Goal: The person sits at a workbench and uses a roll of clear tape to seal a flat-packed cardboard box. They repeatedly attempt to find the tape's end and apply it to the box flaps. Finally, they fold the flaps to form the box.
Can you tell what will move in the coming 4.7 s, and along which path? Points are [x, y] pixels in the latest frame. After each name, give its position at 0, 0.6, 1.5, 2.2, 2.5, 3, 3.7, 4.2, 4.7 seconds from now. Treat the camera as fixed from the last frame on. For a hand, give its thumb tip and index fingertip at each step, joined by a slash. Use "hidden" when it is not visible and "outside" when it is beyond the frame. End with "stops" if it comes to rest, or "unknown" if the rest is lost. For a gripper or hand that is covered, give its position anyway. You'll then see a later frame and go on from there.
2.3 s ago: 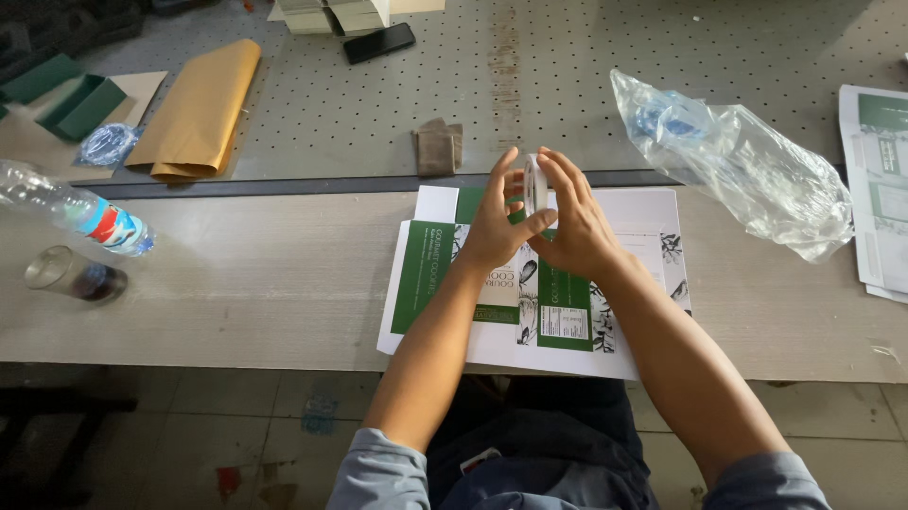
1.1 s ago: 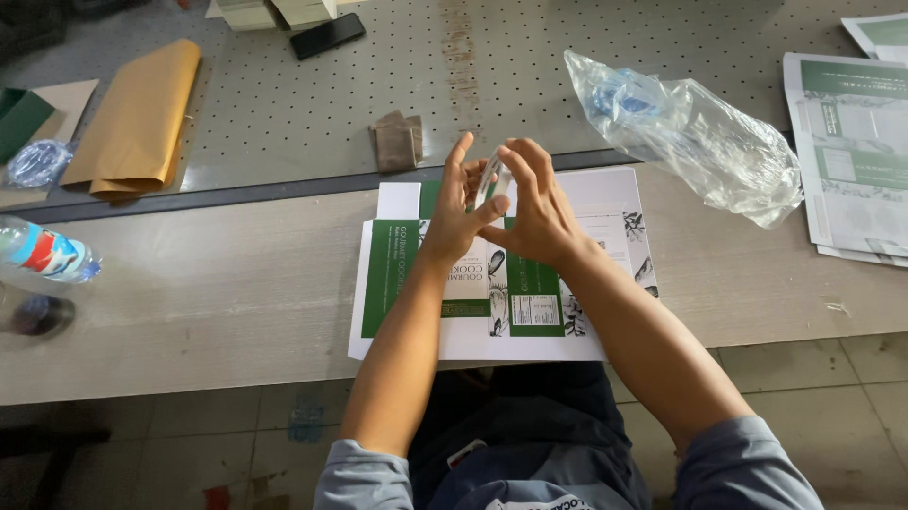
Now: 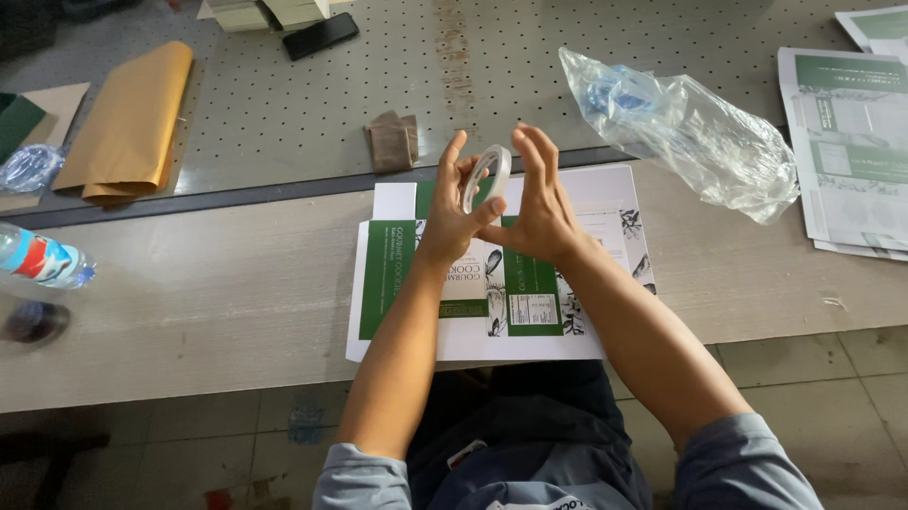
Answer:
left hand: [506, 208]/[460, 137] [506, 204]/[463, 137] [491, 206]/[469, 137] [489, 207]/[471, 140] [482, 206]/[465, 139] [485, 206]/[470, 140] [482, 207]/[468, 138] [499, 199]/[462, 137] [506, 191]/[472, 134]
right hand: [472, 216]/[516, 131] [473, 218]/[509, 134] [481, 214]/[500, 149] [488, 207]/[516, 137] [482, 219]/[512, 137] [489, 207]/[515, 139] [486, 208]/[511, 140] [469, 219]/[508, 138] [483, 209]/[515, 136]

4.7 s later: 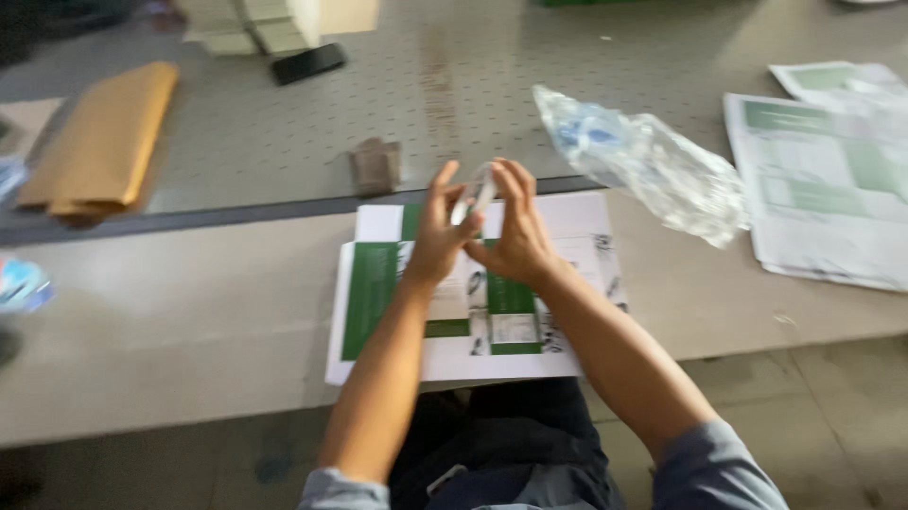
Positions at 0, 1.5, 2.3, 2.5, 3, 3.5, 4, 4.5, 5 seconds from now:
white tape roll: [474, 197] [474, 209] [484, 223] [483, 224] [479, 223] [480, 223] [481, 221] [474, 209] [473, 185]
left hand: [486, 217]/[453, 164] [487, 220]/[484, 177] [511, 236]/[501, 183] [509, 237]/[503, 183] [504, 237]/[497, 182] [505, 236]/[496, 181] [504, 234]/[496, 184] [476, 204]/[471, 178] [460, 208]/[451, 196]
right hand: [464, 234]/[495, 166] [456, 258]/[484, 169] [452, 259]/[476, 184] [451, 261]/[476, 185] [448, 262]/[473, 183] [448, 261]/[475, 181] [452, 258]/[475, 181] [458, 251]/[487, 169] [464, 230]/[508, 157]

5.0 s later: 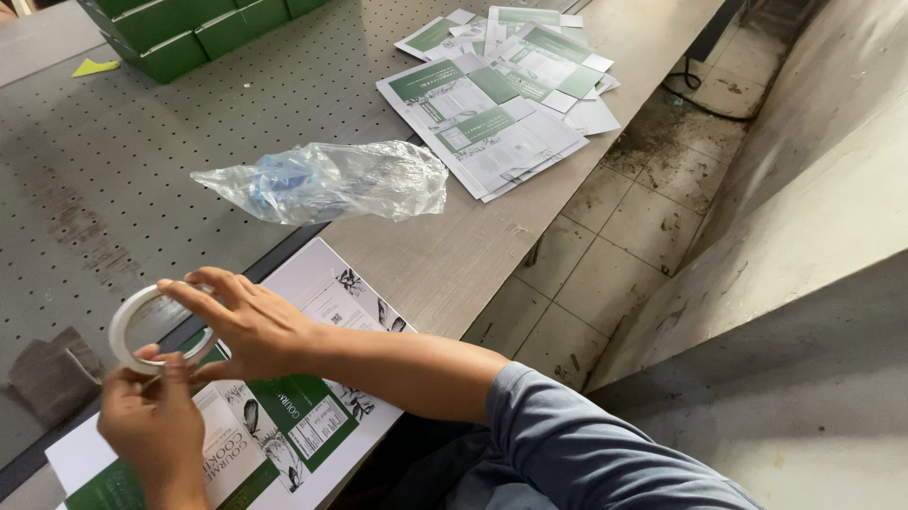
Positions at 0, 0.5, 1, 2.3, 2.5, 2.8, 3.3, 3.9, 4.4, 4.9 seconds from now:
white tape roll: [162, 329] [150, 358] [180, 366] [210, 333] [169, 360] [186, 357] [162, 365] [214, 325] [201, 334] [158, 360]
left hand: [175, 355]/[153, 351] [121, 378]/[101, 378] [211, 367]/[200, 345] [238, 401]/[247, 382] [191, 404]/[178, 353] [191, 399]/[204, 328] [174, 414]/[141, 340] [236, 400]/[246, 350] [221, 392]/[216, 337] [160, 398]/[130, 341]
right hand: [185, 381]/[167, 285] [184, 372]/[174, 334] [200, 400]/[146, 351] [244, 318]/[192, 307] [232, 358]/[190, 366] [245, 363]/[188, 380] [237, 351]/[194, 361] [252, 302]/[198, 291] [231, 338]/[168, 353] [240, 361]/[196, 368]

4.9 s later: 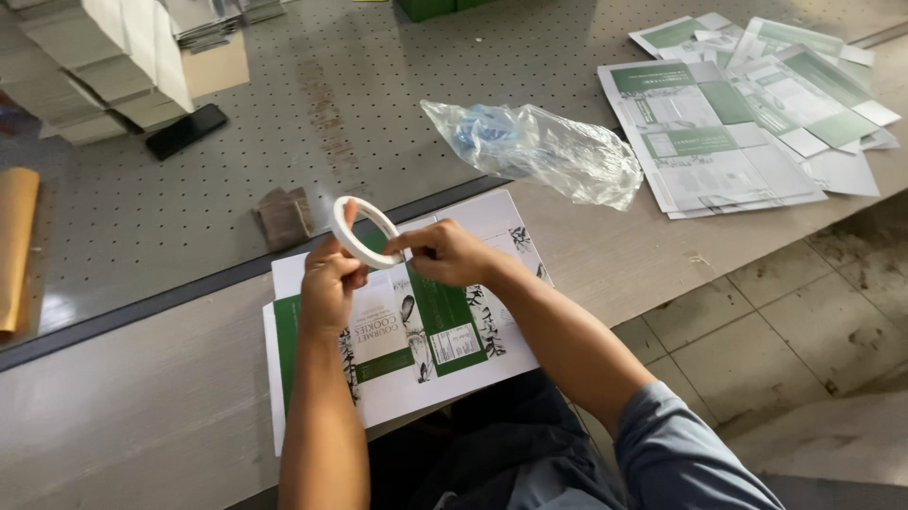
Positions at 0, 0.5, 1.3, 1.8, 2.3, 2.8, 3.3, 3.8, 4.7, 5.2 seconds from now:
white tape roll: [366, 232] [418, 220] [406, 223] [410, 214] [379, 227] [407, 226] [378, 237] [407, 218] [409, 223] [404, 238]
left hand: [358, 261]/[356, 209] [400, 286]/[423, 253] [396, 277]/[416, 242] [398, 269]/[410, 223] [368, 255]/[365, 201] [404, 277]/[420, 246] [368, 255]/[376, 214] [403, 280]/[423, 244] [406, 278]/[427, 258] [395, 272]/[418, 253]
right hand: [415, 261]/[386, 251] [443, 217]/[414, 197] [433, 234]/[409, 218] [427, 241]/[401, 223] [423, 265]/[395, 258] [430, 234]/[409, 212] [419, 265]/[398, 262] [415, 227]/[396, 199] [437, 225]/[414, 204] [434, 242]/[392, 225]

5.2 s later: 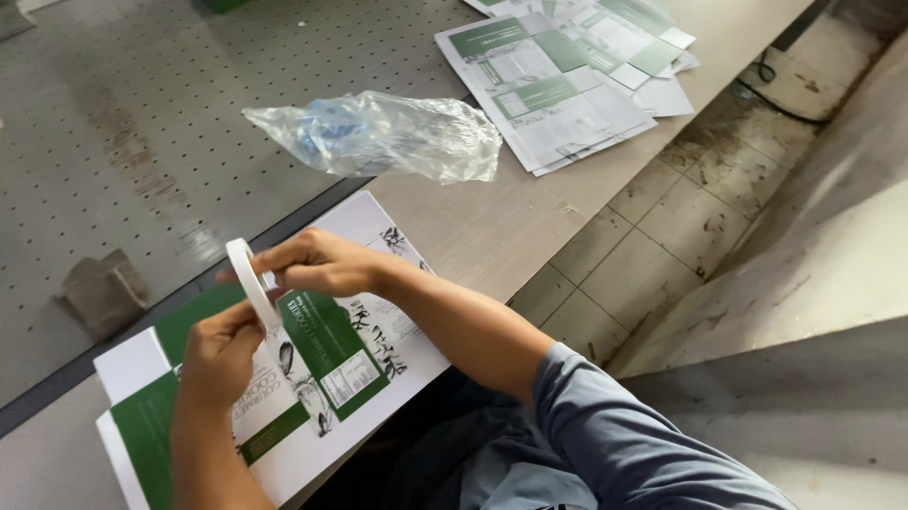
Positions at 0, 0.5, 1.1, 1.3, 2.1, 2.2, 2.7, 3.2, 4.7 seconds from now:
white tape roll: [254, 285] [224, 293] [210, 295] [252, 271] [253, 263] [247, 269] [222, 280] [241, 259] [215, 289]
left hand: [259, 325]/[282, 293] [220, 327]/[235, 337] [207, 321]/[202, 276] [263, 313]/[275, 282] [247, 327]/[275, 292] [248, 326]/[272, 297] [235, 316]/[232, 261] [266, 317]/[278, 315] [233, 325]/[212, 265]
right hand: [290, 281]/[230, 278] [295, 312]/[247, 325] [291, 310]/[243, 320] [291, 278]/[232, 265] [291, 263]/[232, 233] [291, 261]/[238, 247] [284, 301]/[222, 285] [258, 280]/[227, 236] [272, 299]/[230, 287]

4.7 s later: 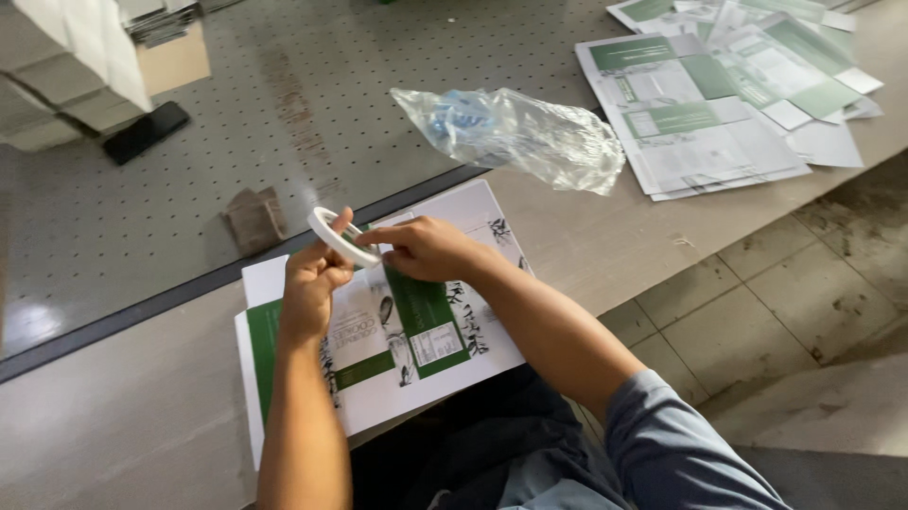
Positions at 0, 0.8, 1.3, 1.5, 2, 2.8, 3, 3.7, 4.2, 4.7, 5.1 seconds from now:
white tape roll: [343, 237] [373, 221] [338, 235] [351, 238] [376, 223] [367, 228] [386, 222] [350, 237] [383, 222] [344, 236] [375, 228]
left hand: [349, 271]/[345, 216] [372, 283]/[391, 244] [332, 263]/[328, 202] [342, 264]/[352, 214] [384, 283]/[403, 255] [359, 269]/[370, 226] [378, 284]/[396, 252] [341, 262]/[346, 219] [376, 274]/[390, 254] [300, 252]/[334, 207] [351, 251]/[381, 238]
right hand: [384, 257]/[355, 239] [393, 232]/[363, 209] [379, 264]/[362, 257] [378, 273]/[376, 274] [403, 226]/[369, 205] [390, 239]/[370, 248] [410, 214]/[374, 209] [382, 274]/[386, 277] [390, 202]/[378, 223] [394, 262]/[371, 256] [404, 254]/[366, 246]

